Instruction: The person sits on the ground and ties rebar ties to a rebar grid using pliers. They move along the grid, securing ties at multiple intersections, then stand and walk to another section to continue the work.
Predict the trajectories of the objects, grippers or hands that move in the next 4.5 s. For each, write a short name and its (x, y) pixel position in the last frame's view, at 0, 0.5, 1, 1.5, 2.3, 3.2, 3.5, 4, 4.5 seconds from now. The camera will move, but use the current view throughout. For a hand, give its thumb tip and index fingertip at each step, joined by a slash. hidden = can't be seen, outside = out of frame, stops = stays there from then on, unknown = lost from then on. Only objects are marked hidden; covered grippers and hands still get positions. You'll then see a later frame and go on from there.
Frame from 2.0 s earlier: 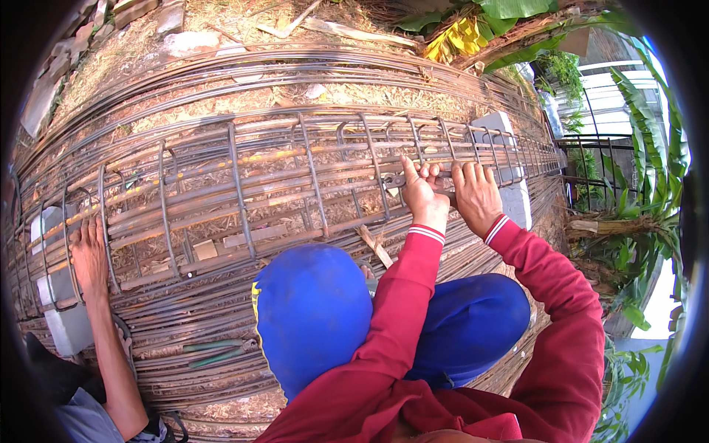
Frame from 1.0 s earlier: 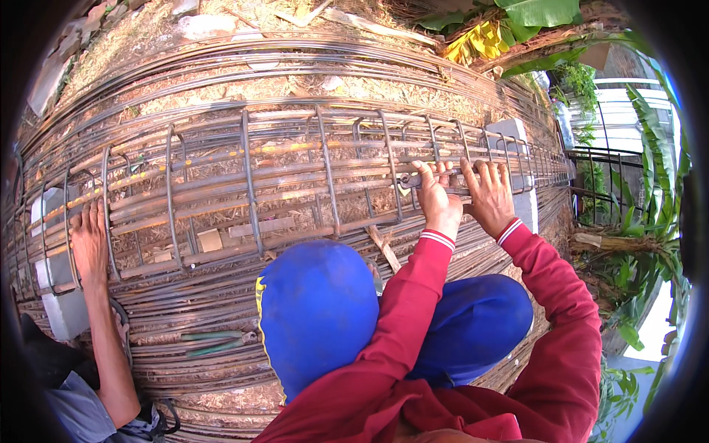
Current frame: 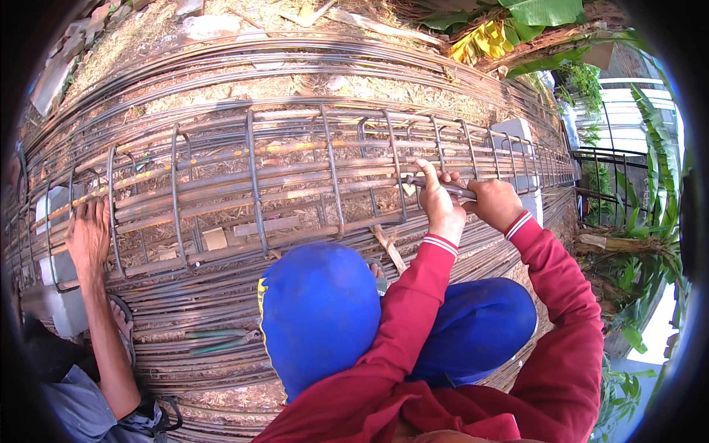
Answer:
steel tying pliers: (445, 188) (443, 195) (460, 206) (471, 372) (494, 379) (544, 321) (556, 313) (564, 274) (561, 258)
left hand: (419, 161)/(438, 173) (420, 169)/(432, 175) (438, 194)/(438, 197) (432, 304)/(432, 306) unknown
right hand: (466, 213)/(476, 196) (462, 213)/(468, 204) (465, 230)/(463, 235) (468, 389)/(473, 394) (492, 392)/(488, 399) (543, 330)/(543, 336) (552, 318)/(553, 323) (565, 279)/(563, 284) (562, 262)/(562, 267)

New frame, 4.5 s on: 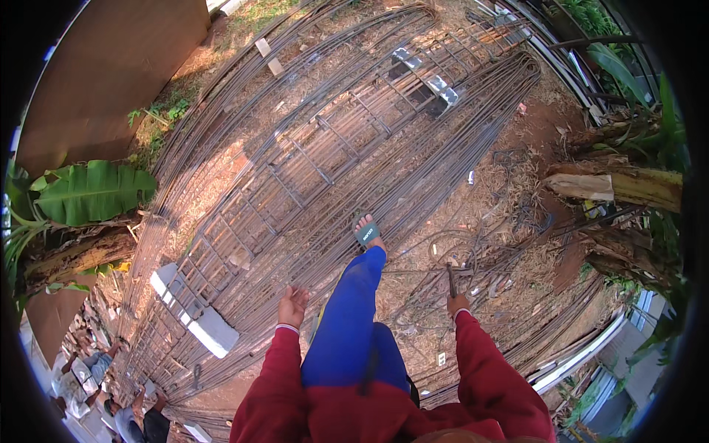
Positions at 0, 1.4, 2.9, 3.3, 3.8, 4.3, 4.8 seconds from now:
long rebar cage: (194, 286) (216, 285) (251, 292) (266, 282) (271, 279) (246, 296) (238, 282)
left hand: (285, 284)/(295, 286) (337, 183)/(343, 184) (365, 196)/(366, 198) (360, 203)/(364, 205) (357, 205)/(361, 206) (344, 176)/(345, 177) (369, 217)/(371, 213)
right hand: (445, 297)/(453, 301) (436, 128)/(428, 118) (477, 130)/(471, 126) (472, 135)/(469, 135) (467, 129)/(464, 130) (457, 110)/(453, 108) (419, 77)/(434, 87)

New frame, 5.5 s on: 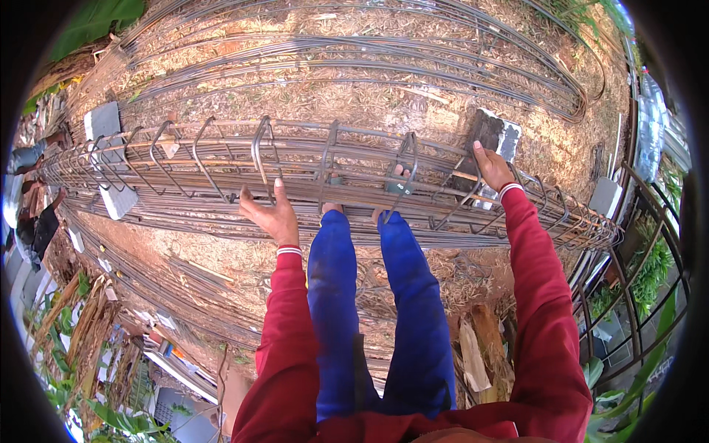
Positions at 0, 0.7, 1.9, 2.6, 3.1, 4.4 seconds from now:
left hand: (278, 186)/(259, 189) (273, 157)/(277, 173) (294, 272)/(287, 259) (324, 310)/(295, 284) (343, 305)/(315, 286) (371, 317)/(346, 305)
right hand: (476, 142)/(475, 155) (447, 176)/(443, 182) (368, 321)/(395, 306) (384, 299)/(410, 285) (407, 287)/(428, 268) (428, 274)/(445, 254)

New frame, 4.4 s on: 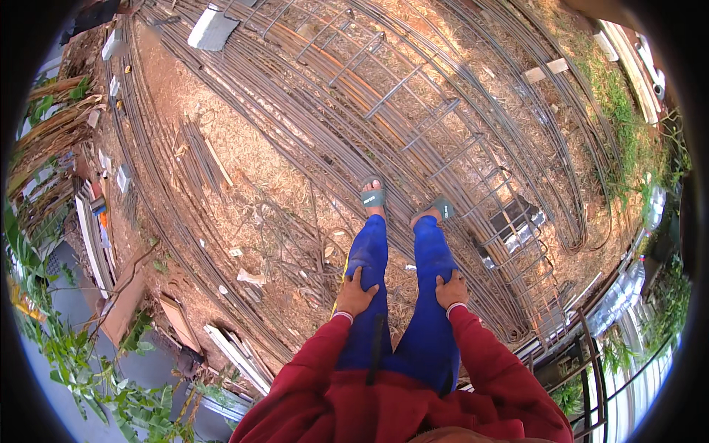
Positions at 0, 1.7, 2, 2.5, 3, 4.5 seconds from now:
long rebar cage: (260, 17) (250, 13) (251, 10) (246, 5) (248, 2) outside
left hand: (378, 287)/(356, 266) (340, 55)/(322, 50) (349, 49)/(340, 58) (349, 44)/(339, 57) (351, 43)/(341, 61) (347, 40)/(342, 54)
right hand: (439, 278)/(456, 271) (404, 112)/(406, 119) (412, 102)/(406, 109) (409, 104)/(401, 111) (416, 112)/(404, 119) (427, 103)/(411, 114)

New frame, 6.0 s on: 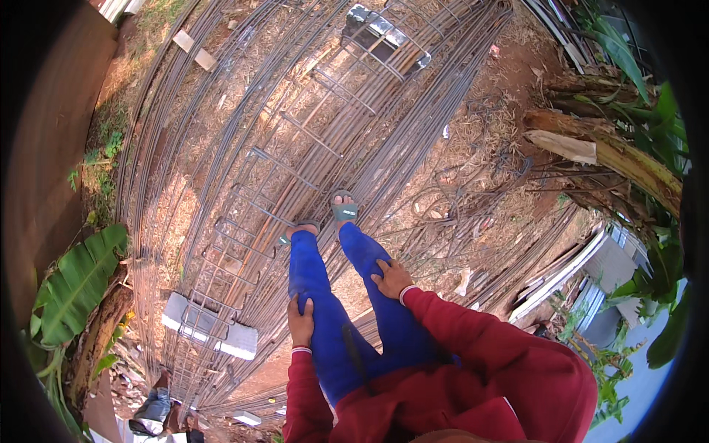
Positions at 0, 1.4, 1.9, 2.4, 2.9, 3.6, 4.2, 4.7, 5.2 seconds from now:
steel tying pliers: hidden hidden hidden hidden hidden (440, 179) (448, 169) (407, 279) (381, 312)
left hand: (309, 300)/(296, 295) (305, 324)/(286, 302) (347, 341)/(328, 327) (369, 356)/(346, 346) (360, 350)/(337, 343) (384, 339)/(362, 341) (393, 338)/(373, 343) (403, 300)/(380, 300) (397, 319)/(392, 315)
right hand: (373, 276)/(380, 260) (357, 345)/(371, 333) (385, 344)/(396, 328) (393, 340)/(402, 325) (405, 299)/(411, 291) (435, 190)/(442, 181) (444, 174)/(448, 170) (419, 276)/(425, 274) (385, 316)/(378, 311)

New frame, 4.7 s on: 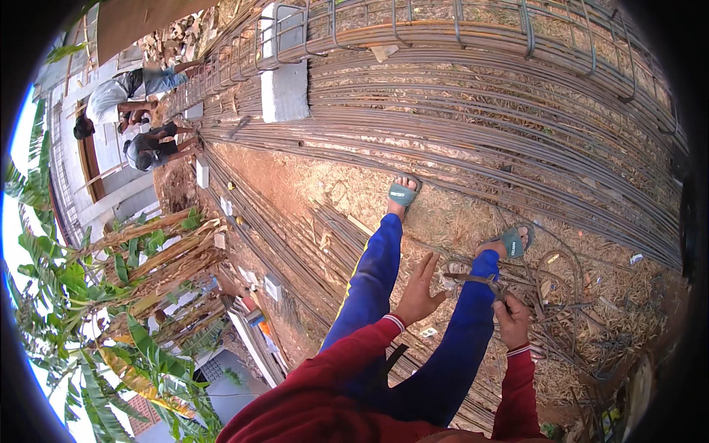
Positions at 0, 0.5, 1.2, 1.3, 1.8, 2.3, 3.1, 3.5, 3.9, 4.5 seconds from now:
steel tying pliers: (485, 285) (422, 263) (301, 197) (301, 180) (255, 190) (233, 163) (226, 152) (214, 151) (202, 183) (234, 214)
looped bundle of dark tie wire: (238, 126) (238, 126) (238, 126) (238, 126) (238, 126) (238, 126) (239, 131) (203, 148) (196, 176) (231, 179)
left hand: (447, 290)/(436, 255) (418, 293)/(419, 283) (302, 254)/(312, 252) (304, 254)/(313, 253) (291, 234)/(299, 235) (265, 145)/(268, 146) (244, 129)/(246, 131) (205, 161)/(209, 162) (193, 206)/(199, 197) (211, 164)/(219, 165)
right hand: (498, 300)/(500, 309) (418, 272)/(422, 258) (298, 225)/(308, 191) (305, 204)/(304, 169) (253, 200)/(257, 198) (227, 172)/(232, 171) (219, 160)/(225, 160) (213, 157)/(217, 158) (201, 199)/(203, 191) (226, 221)/(236, 220)

